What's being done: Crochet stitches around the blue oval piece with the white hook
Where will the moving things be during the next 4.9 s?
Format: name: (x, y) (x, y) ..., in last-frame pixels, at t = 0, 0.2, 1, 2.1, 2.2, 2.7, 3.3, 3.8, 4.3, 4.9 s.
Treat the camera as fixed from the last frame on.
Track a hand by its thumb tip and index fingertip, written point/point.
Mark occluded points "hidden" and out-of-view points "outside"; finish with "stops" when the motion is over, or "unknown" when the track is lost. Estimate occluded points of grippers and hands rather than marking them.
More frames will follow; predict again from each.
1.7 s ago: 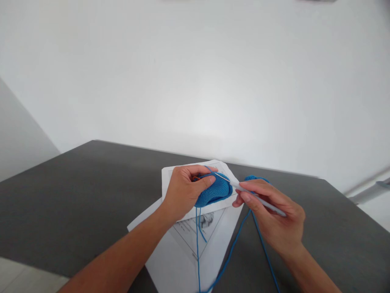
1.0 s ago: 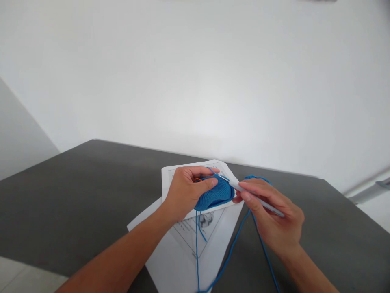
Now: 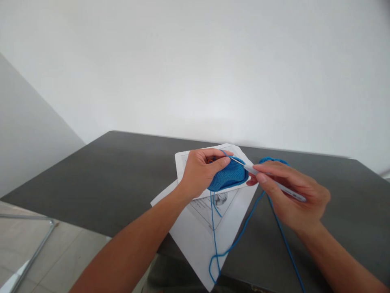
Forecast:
white crochet hook: (268, 179) (267, 180) (269, 180) (262, 176) (265, 176) (274, 176) (269, 177) (247, 168) (265, 178) (275, 182)
right hand: (253, 177)/(253, 169) (254, 176)/(253, 169) (253, 176)/(252, 169) (252, 176)/(251, 166) (253, 176)/(253, 165) (264, 174)/(264, 166) (258, 176)/(256, 167) (250, 180)/(245, 172) (254, 179)/(254, 168) (265, 175)/(263, 172)

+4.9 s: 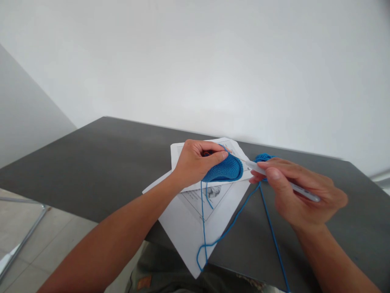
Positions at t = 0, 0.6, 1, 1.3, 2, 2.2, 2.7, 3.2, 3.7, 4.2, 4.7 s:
blue oval crochet piece: (224, 168) (226, 174) (226, 182) (227, 188) (228, 190) (229, 186) (230, 178) (228, 173) (227, 168) (227, 161) (231, 164)
white crochet hook: (273, 177) (280, 173) (281, 173) (275, 171) (268, 173) (264, 170) (264, 165) (274, 168) (274, 171) (267, 171) (258, 176)
left hand: (229, 154)/(230, 157) (232, 160)/(232, 161) (234, 168)/(232, 169) (239, 174)/(236, 174) (242, 179)/(236, 174) (240, 170)/(241, 167) (240, 168)/(238, 140) (235, 165)/(233, 138) (229, 159)/(228, 135) (223, 154)/(228, 130) (229, 155)/(234, 132)
right hand: (262, 170)/(261, 165) (275, 159)/(268, 165) (286, 154)/(272, 174) (286, 150)/(272, 177) (267, 163)/(261, 170) (267, 166)/(258, 163) (268, 164)/(260, 157) (264, 168)/(266, 159) (257, 169)/(260, 163) (251, 170)/(250, 162) (244, 172)/(243, 163)

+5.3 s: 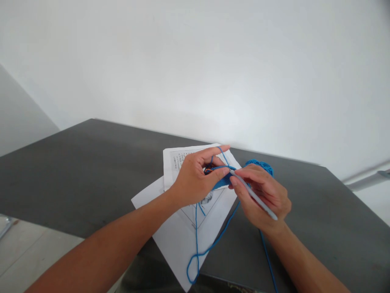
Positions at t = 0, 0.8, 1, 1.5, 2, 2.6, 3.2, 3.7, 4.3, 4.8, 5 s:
blue oval crochet piece: (221, 177) (214, 180) (214, 178) (212, 175) (210, 174) (212, 176) (215, 174) (219, 157) (210, 168) (213, 168) (214, 168)
white crochet hook: (250, 191) (245, 201) (248, 195) (246, 194) (245, 197) (261, 180) (252, 178) (252, 167) (233, 180) (239, 177) (235, 178)
left hand: (233, 171)/(231, 149) (233, 171)/(231, 149) (231, 171)/(227, 147) (224, 167)/(220, 146) (218, 168)/(220, 152) (219, 170)/(223, 157) (227, 165)/(223, 148) (243, 146)/(233, 132) (226, 159)/(220, 147) (226, 155)/(221, 143) (228, 155)/(220, 142)
right hand: (231, 181)/(233, 173) (229, 185)/(229, 178) (233, 185)/(232, 174) (236, 185)/(229, 180) (238, 189)/(227, 186) (244, 174)/(244, 171) (246, 172)/(237, 164) (246, 159)/(237, 148) (223, 178)/(221, 162) (234, 174)/(228, 159) (229, 176)/(226, 159)

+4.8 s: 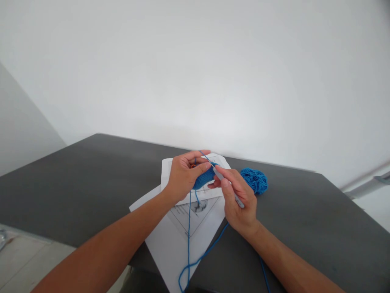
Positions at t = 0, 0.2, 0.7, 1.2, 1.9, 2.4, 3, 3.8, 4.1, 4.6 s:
blue oval crochet piece: (204, 177) (204, 176) (199, 175) (203, 176) (198, 180) (194, 185) (192, 189) (196, 193) (202, 182) (215, 144)
white crochet hook: (226, 184) (223, 185) (222, 186) (228, 186) (238, 184) (240, 186) (239, 187) (238, 180) (231, 173) (235, 139)
left hand: (215, 164)/(211, 153) (216, 164)/(210, 153) (212, 164)/(211, 152) (215, 165)/(213, 152) (209, 170)/(210, 162) (206, 177)/(207, 172) (204, 180)/(205, 177) (207, 184)/(206, 182) (212, 174)/(208, 171) (223, 139)/(220, 134)
right hand: (223, 181)/(215, 168) (218, 183)/(213, 167) (216, 190)/(215, 170) (218, 188)/(217, 171) (227, 184)/(221, 173) (229, 186)/(222, 179) (229, 188)/(221, 180) (238, 174)/(231, 177) (232, 169)/(225, 168) (227, 136)/(228, 132)

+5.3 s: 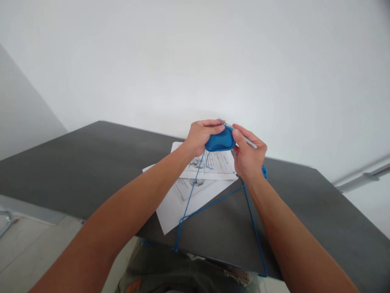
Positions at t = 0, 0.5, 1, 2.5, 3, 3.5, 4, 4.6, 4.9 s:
blue oval crochet piece: (220, 139) (267, 56) hidden (218, 155) (218, 157) (220, 157) (221, 157) stops
white crochet hook: (241, 136) (318, 27) (318, 55) (237, 152) (235, 153) (243, 149) (243, 148) (246, 148) (250, 150)
left hand: (229, 127)/(224, 124) (277, 41)/(274, 33) unknown
right hand: (233, 130)/(234, 126) (313, 12)/(304, 14) (313, 38)/(313, 30) (228, 150)/(229, 141) (228, 152)/(224, 142) (238, 141)/(235, 142) (242, 139)/(238, 143) (241, 143)/(240, 142) (244, 145)/(243, 144)

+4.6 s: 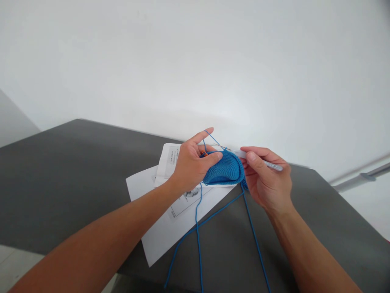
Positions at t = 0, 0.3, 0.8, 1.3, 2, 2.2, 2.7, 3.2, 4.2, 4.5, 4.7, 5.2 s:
blue oval crochet piece: (224, 168) (223, 169) (221, 168) (220, 164) (218, 164) (216, 166) (211, 164) (207, 162) (204, 166) (213, 166) stops
white crochet hook: (253, 159) (257, 161) (261, 165) (256, 163) (241, 169) (240, 169) (241, 170) (230, 163) (248, 168) (239, 164) (236, 171) (235, 180)
left hand: (227, 155)/(213, 129) (227, 157)/(214, 130) (221, 155)/(211, 131) (218, 151)/(208, 126) (222, 152)/(211, 129) (227, 150)/(212, 130) (225, 152)/(211, 129) (218, 151)/(207, 128) (214, 156)/(213, 135) (219, 155)/(214, 132) (221, 154)/(214, 132) (229, 153)/(223, 132)
right hand: (247, 153)/(244, 150) (250, 156)/(247, 153) (248, 160)/(247, 157) (245, 162)/(244, 156) (229, 163)/(224, 156) (228, 164)/(226, 154) (228, 168)/(226, 152) (232, 172)/(221, 161) (237, 166)/(231, 161) (236, 158)/(229, 156) (227, 164)/(226, 157) (222, 175)/(226, 160)

